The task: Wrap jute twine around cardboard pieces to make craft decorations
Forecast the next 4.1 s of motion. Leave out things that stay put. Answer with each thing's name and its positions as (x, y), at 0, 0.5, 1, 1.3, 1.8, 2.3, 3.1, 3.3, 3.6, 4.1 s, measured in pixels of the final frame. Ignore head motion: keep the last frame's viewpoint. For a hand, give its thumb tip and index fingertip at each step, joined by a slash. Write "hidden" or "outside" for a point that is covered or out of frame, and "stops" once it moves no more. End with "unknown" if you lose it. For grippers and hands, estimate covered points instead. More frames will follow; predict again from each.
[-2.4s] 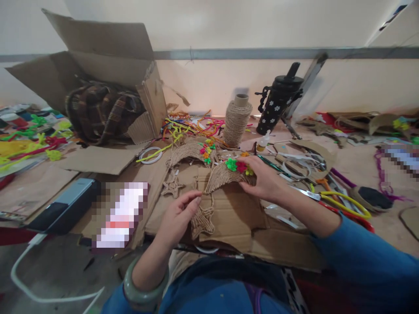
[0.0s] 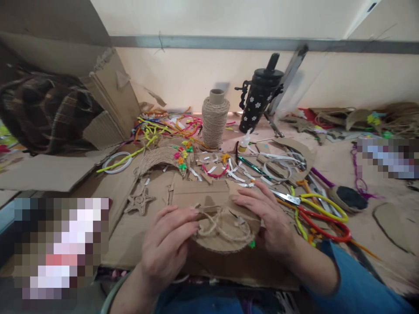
twine-wrapped cardboard crescent with flowers and hanging star: (224, 232) (217, 225) (228, 208) (220, 212) (216, 218) (218, 228) (229, 233) (229, 232) (228, 234) (224, 224)
left hand: (180, 228)/(198, 230) (180, 221)/(189, 212) (211, 233)/(219, 220) (223, 230)/(228, 203) (212, 232)/(219, 204) (211, 242)/(213, 206) (223, 245)/(232, 213) (224, 246)/(233, 215) (223, 243)/(229, 215) (222, 234)/(228, 206)
right hand: (241, 222)/(236, 209) (251, 206)/(244, 206) (262, 212)/(256, 213) (247, 220)/(241, 220) (243, 233)/(235, 230) (247, 233)/(240, 225) (241, 222)/(237, 224) (242, 223)/(238, 227) (248, 211)/(247, 218) (243, 230)/(230, 228)

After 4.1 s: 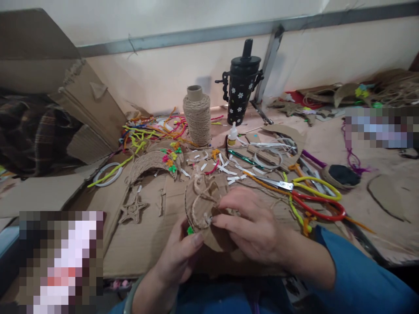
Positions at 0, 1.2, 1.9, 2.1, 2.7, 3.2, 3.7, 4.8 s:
twine-wrapped cardboard crescent with flowers and hanging star: (209, 222) (213, 213) (214, 212) (204, 200) (199, 224) (215, 218) (212, 228) (201, 235)
left hand: (205, 232)/(214, 203) (214, 216)/(209, 206) (212, 217)/(205, 204) (191, 201)/(185, 191) (191, 233)/(189, 222) (188, 268)/(191, 260) (203, 257)/(207, 248) (177, 271)/(181, 267)
right hand: (229, 224)/(216, 225) (219, 216)/(225, 211) (223, 204)/(224, 207) (231, 189)/(225, 177) (216, 201)/(211, 189) (228, 197)/(221, 189) (205, 212)/(206, 215) (136, 216)/(123, 201)

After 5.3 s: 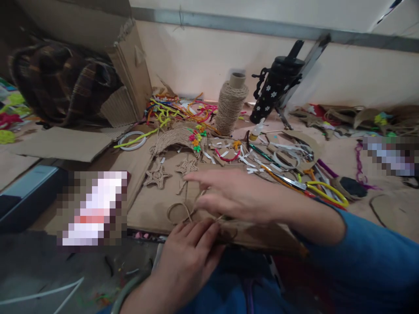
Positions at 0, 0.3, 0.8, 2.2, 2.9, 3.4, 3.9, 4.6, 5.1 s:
twine-wrapped cardboard crescent with flowers and hanging star: (224, 222) (235, 202) (240, 199) (253, 210) (255, 203) (251, 199) (256, 199) stops
thin white tape roll: (286, 158) (286, 158) (286, 158) (275, 193) (283, 202) (298, 151) (284, 150) hidden hidden
short strip of white tape: hidden hidden hidden hidden hidden (227, 188) (232, 198) (236, 201) (238, 202)
left hand: (217, 240)/(220, 227) (221, 229)/(225, 219) (229, 216)/(234, 211) (243, 213)/(247, 219) (256, 217)/(260, 224) (227, 188)/(230, 196) (231, 204)/(232, 201) (238, 208)/(236, 203) (230, 202)/(240, 200)
right hand: (192, 203)/(181, 182) (257, 184)/(245, 175) (296, 164)/(288, 162) (273, 214)/(262, 212) (274, 221)/(270, 231) (290, 164)/(282, 161) (272, 159)/(272, 152) unknown

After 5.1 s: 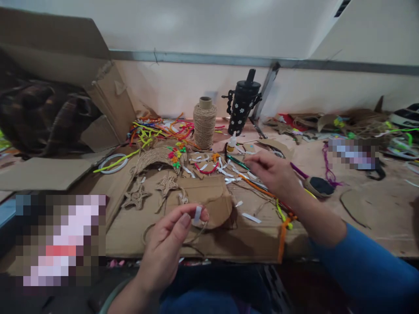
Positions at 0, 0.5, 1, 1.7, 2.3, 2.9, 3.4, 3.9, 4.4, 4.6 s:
twine-wrapped cardboard crescent with flowers and hanging star: (215, 209) (199, 229) (197, 232) (205, 221) (201, 228) stops
short strip of white tape: (198, 214) (195, 221) (194, 222) (198, 222) (201, 216) (197, 214) (198, 212) (201, 209) stops
left hand: (188, 214)/(202, 211) (187, 216)/(201, 209) (192, 215)/(210, 220) (193, 224)/(199, 226) (192, 217)/(198, 221) (193, 220)/(202, 215) (195, 219)/(201, 216) stops
right hand: (248, 164)/(243, 165) (203, 217)/(200, 218) (205, 219)/(204, 224) (215, 221)/(221, 229) (208, 226)/(202, 231) (200, 216)/(198, 220) (202, 213)/(201, 221) (202, 214)/(202, 223) stops

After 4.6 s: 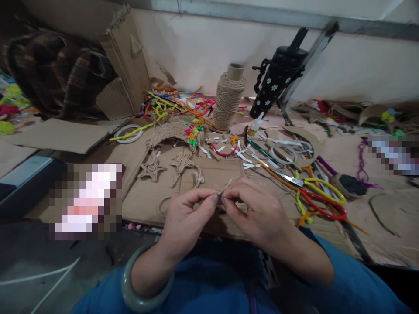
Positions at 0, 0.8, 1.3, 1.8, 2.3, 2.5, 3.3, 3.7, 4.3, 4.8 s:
right hand: (225, 196)/(225, 205) (224, 194)/(223, 200) (227, 194)/(226, 203) (227, 193)/(228, 203) (225, 193)/(223, 202) (225, 192)/(223, 197) (225, 190)/(224, 196) (223, 191)/(224, 198) (227, 193)/(225, 198) (228, 192)/(222, 196)

